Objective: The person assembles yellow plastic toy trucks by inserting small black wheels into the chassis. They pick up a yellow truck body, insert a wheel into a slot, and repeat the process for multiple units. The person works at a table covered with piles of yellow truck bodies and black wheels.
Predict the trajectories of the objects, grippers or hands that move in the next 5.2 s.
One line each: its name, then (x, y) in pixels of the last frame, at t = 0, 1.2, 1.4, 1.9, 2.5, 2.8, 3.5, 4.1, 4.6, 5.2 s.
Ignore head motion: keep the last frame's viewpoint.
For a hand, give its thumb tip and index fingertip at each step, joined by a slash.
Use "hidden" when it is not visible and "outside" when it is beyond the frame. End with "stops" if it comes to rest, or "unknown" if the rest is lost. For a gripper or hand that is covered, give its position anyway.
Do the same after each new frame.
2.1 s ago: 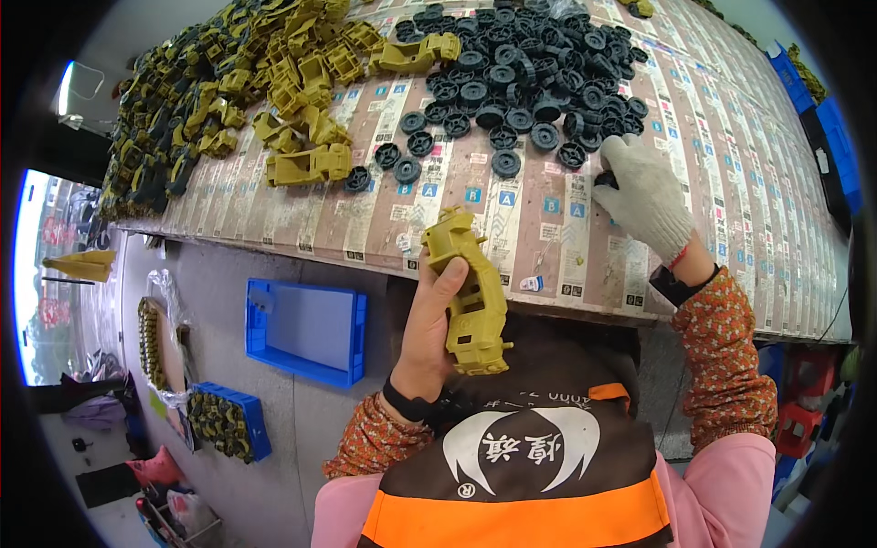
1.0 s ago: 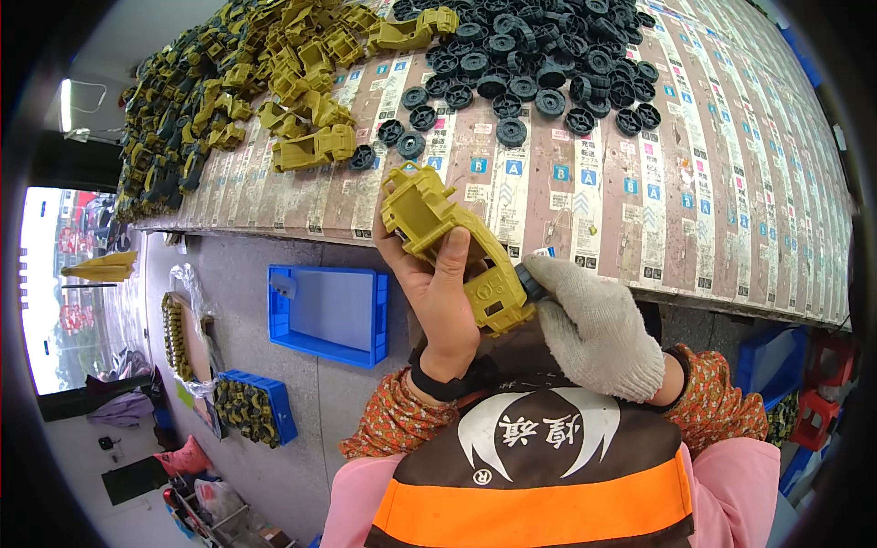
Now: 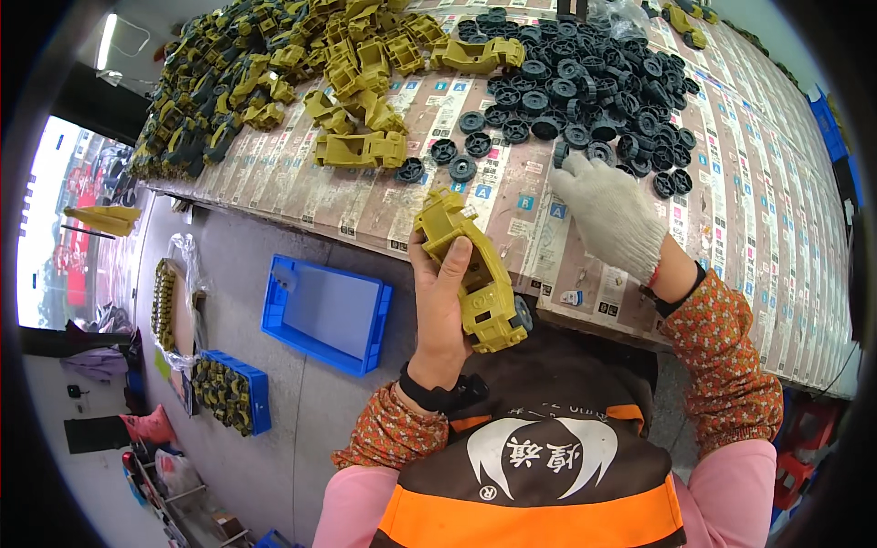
yellow toy truck body: (470, 271) (556, 304) (569, 301) (598, 288) (625, 184) (715, 146) (738, 70) stops
yellow toy truck body: (326, 112) (326, 112) (326, 112) (326, 112) (326, 112) (326, 112) (326, 112) (405, 75) (492, 159) (497, 228)
black toy wheel: (522, 314) hidden hidden hidden hidden (710, 203) hidden hidden hidden hidden
black toy wheel: (563, 156) (588, 293) hidden hidden hidden hidden hidden hidden hidden hidden
left hand: (462, 237)/(443, 217) (563, 319)/(532, 247) (571, 315)/(549, 242) (595, 302)/(578, 225) (618, 215)/(575, 157) (564, 231)/(551, 180) (336, 109)/(312, 101) (431, 103)/(406, 81) (459, 244)/(484, 199) (495, 287)/(486, 241)
right hand: (586, 207)/(572, 189) (584, 316)/(586, 262) (600, 314)/(601, 259) (612, 291)/(617, 246) (606, 256)/(640, 172) (702, 158)/(705, 145) (726, 135)/(730, 106) (710, 233)/(708, 190) unknown

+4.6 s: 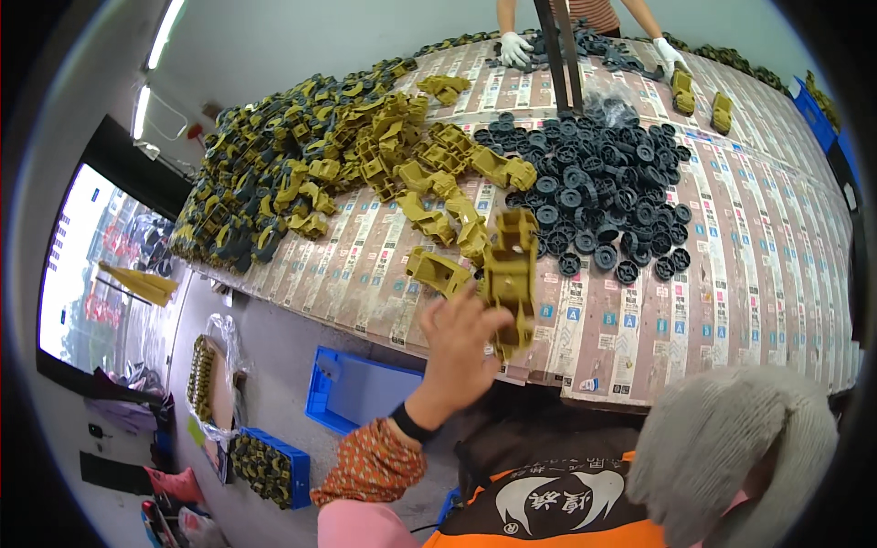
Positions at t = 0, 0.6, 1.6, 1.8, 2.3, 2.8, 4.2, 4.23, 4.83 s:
yellow toy truck body: (511, 281) (518, 335) (517, 367) (513, 383) (530, 371) (533, 367) (539, 361) (539, 359) (525, 391)
black toy wheel: hidden hidden (624, 247) (625, 250) (634, 316) (602, 319) (582, 351) (584, 350) (590, 355)
left hand: (491, 352)/(508, 316) (522, 383)/(512, 346) (491, 363)/(511, 337) (482, 368)/(513, 347) (507, 373)/(534, 331) (503, 351)/(537, 343) (535, 379)/(539, 348) (540, 376)/(539, 348) (516, 376)/(519, 355)
right hand: (712, 546)/(703, 493) outside/(421, 518) (640, 250)/(626, 240) (634, 248)/(626, 241) (643, 320)/(636, 296) (608, 336)/(597, 300) (582, 366)/(570, 341) (585, 365)/(573, 339) (596, 371)/(585, 340)

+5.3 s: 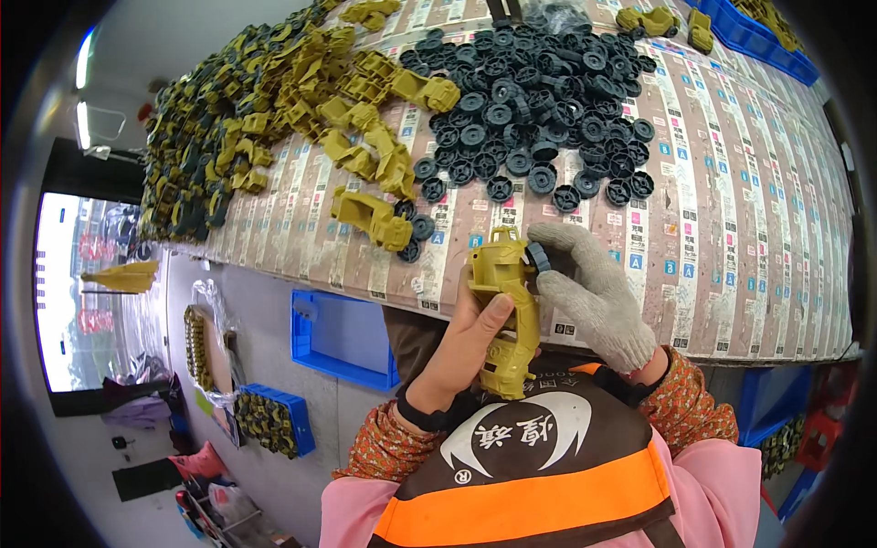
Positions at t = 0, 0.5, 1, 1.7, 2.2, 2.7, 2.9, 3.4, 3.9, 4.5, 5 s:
yellow toy truck body: (507, 312) (537, 280) (546, 274) (516, 306) (523, 291) (480, 276) (472, 268) (462, 258) (456, 258) (480, 267) (518, 280)
black toy wheel: (537, 258) (573, 239) (579, 247) (543, 260) (515, 243) (491, 228) (477, 217) (461, 210) (457, 210) hidden hidden
black toy wheel: (588, 184) (588, 184) (588, 184) (588, 184) (588, 184) (563, 216) (538, 264) (521, 287) (515, 289) (527, 316) (477, 273)
left hand: (503, 294)/(504, 262) (547, 265)/(529, 234) (568, 286)/(531, 225) (525, 287)/(518, 255) (542, 287)/(520, 240) (479, 252)/(485, 239) (473, 249)/(477, 236) (469, 243)/(446, 221) (479, 250)/(440, 223) (509, 283)/(452, 231) (527, 297)/(509, 224)
right hand: (544, 281)/(536, 235) (584, 251)/(571, 218) (582, 274)/(578, 237) (563, 295)/(555, 234) (571, 270)/(563, 236) (570, 220)/(576, 206) (546, 275)/(546, 258) (528, 302)/(523, 272) (530, 315)/(523, 275) (532, 328)/(522, 294) (553, 271)/(533, 221)

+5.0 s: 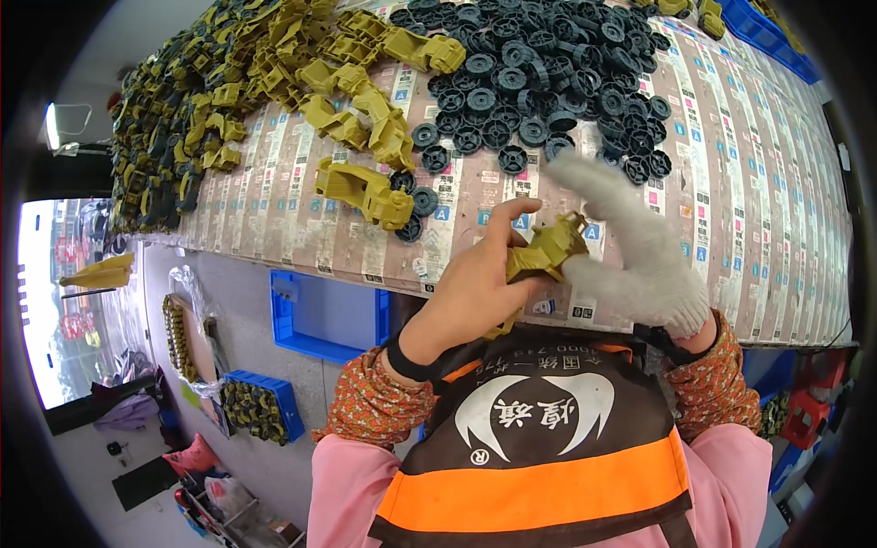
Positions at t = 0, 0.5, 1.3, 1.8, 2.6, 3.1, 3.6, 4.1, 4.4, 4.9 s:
yellow toy truck body: (537, 263) (493, 231) (511, 273) (526, 274) (482, 263) (474, 248) (466, 242) (509, 210) (610, 130) (713, 51)
black toy wheel: (492, 255) (436, 210) (483, 216) (500, 229) hidden hidden hidden hidden hidden hidden
black toy wheel: hidden hidden (546, 206) (555, 237) (489, 198) (467, 180) (459, 176) (508, 132) (542, 104) hidden
black toy wheel: (559, 147) (559, 147) (559, 147) (559, 147) (551, 150) (528, 259) (528, 267) (585, 234) (622, 211) hidden
left hand: (547, 282)/(526, 201) (454, 222)/(453, 188) (514, 246)/(502, 207) (542, 269)/(498, 193) (478, 228)/(471, 201) (458, 212)/(461, 193) (472, 223)/(414, 180) (520, 203)/(433, 154) (587, 209)/(518, 119) (349, 189)/(344, 166)
right hand: (580, 257)/(560, 201) (567, 250)/(557, 226) (557, 219)/(542, 193) (566, 258)/(554, 209) (555, 153)/(571, 143) (538, 273)/(529, 247) (542, 297)/(530, 261) (554, 300)/(564, 232) (637, 217)/(634, 163) (727, 61)/(718, 57)

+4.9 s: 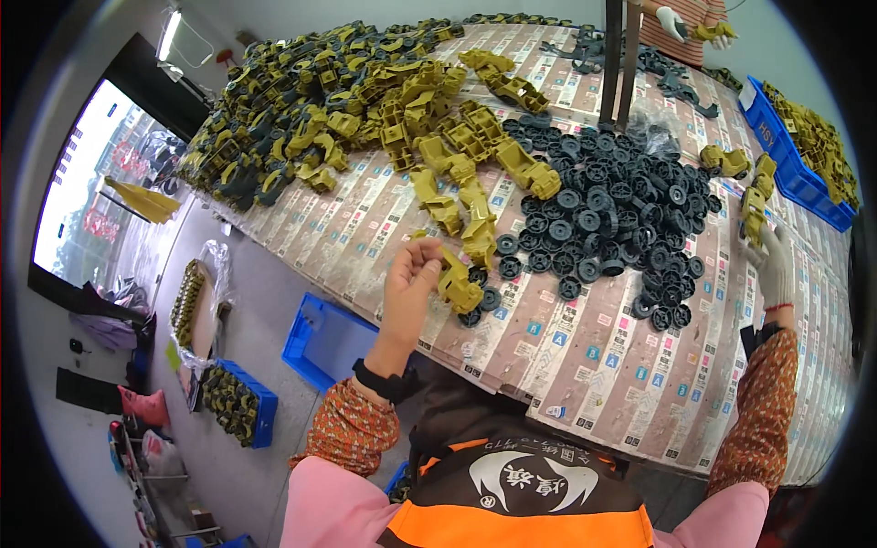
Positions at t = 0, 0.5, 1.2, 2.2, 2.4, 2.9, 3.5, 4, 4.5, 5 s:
yellow toy truck body: (754, 215) (741, 196) stops
yellow toy truck body: (478, 225) (475, 226) (562, 273) (538, 369) (497, 369) (508, 388) (531, 389) (552, 394) (529, 376) (516, 354)
yellow toy truck body: (454, 278) (454, 278) hidden (555, 276) (563, 311) (558, 302) stops
black toy wheel: hidden hidden (678, 327) (561, 375) (569, 359) (565, 346) (565, 356) (559, 348) (554, 341) (526, 303)
black toy wheel: hidden hidden hidden (642, 307) (642, 307) (642, 307) (642, 307) (642, 307) (639, 293) (618, 334)
left hand: (436, 265)/(438, 244) (481, 221)/(450, 188) (527, 304)/(551, 243) (539, 357)/(517, 323) (494, 346)/(519, 350) (510, 365)/(523, 355) (550, 385)/(529, 337) (565, 410)/(555, 362) (537, 350)/(536, 336) (508, 322)/(518, 316)
right hand: (763, 225)/(758, 220) (685, 291)/(688, 259) (682, 325)/(681, 316) (568, 385)/(566, 369) (571, 375)/(566, 359) (568, 354)/(565, 339) (568, 379)/(572, 345) (579, 402)/(585, 368) (646, 316)/(645, 290) (615, 351)/(616, 325)

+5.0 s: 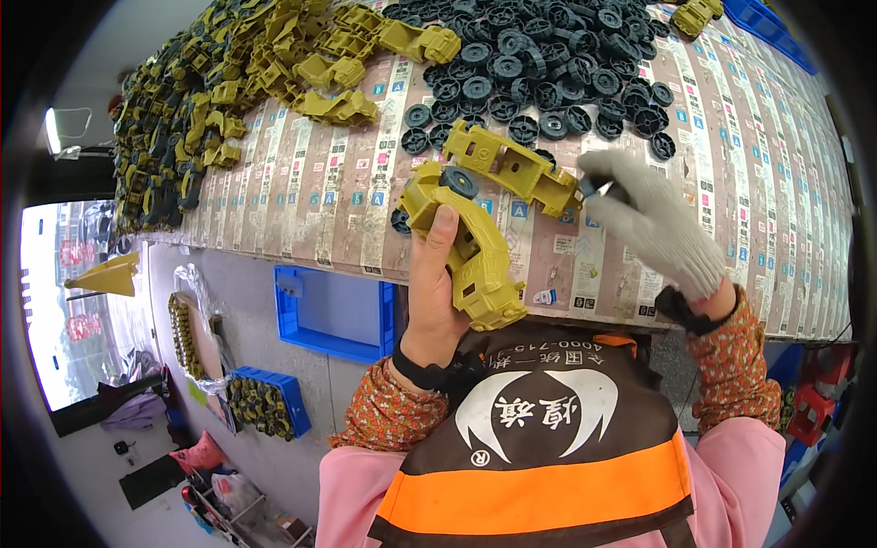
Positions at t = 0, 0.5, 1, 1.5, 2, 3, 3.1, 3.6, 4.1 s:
yellow toy truck body: (465, 247) (469, 240) (488, 211) (523, 234) (520, 306) (464, 256) (466, 256) (496, 272) (516, 269)
black toy wheel: (589, 186) (539, 269) hidden hidden hidden hidden hidden hidden (484, 232)
black toy wheel: hidden hidden hidden hidden hidden (574, 151) (573, 154) (528, 204) (553, 233)
left hand: (442, 212)/(458, 201) (457, 208)/(454, 189) (503, 211)/(439, 168) (542, 268)/(485, 195) (543, 275)/(540, 224) (463, 241)/(466, 207) (465, 237)/(468, 208) (495, 256)/(485, 213) (534, 284)/(483, 201)
right hand: (593, 208)/(584, 177) (557, 276)/(532, 250) (569, 277)/(546, 248) (550, 277)/(531, 237) (543, 303)/(513, 238) (581, 158)/(563, 128) (577, 175)/(564, 136) (540, 227)/(526, 177) (560, 260)/(549, 212)

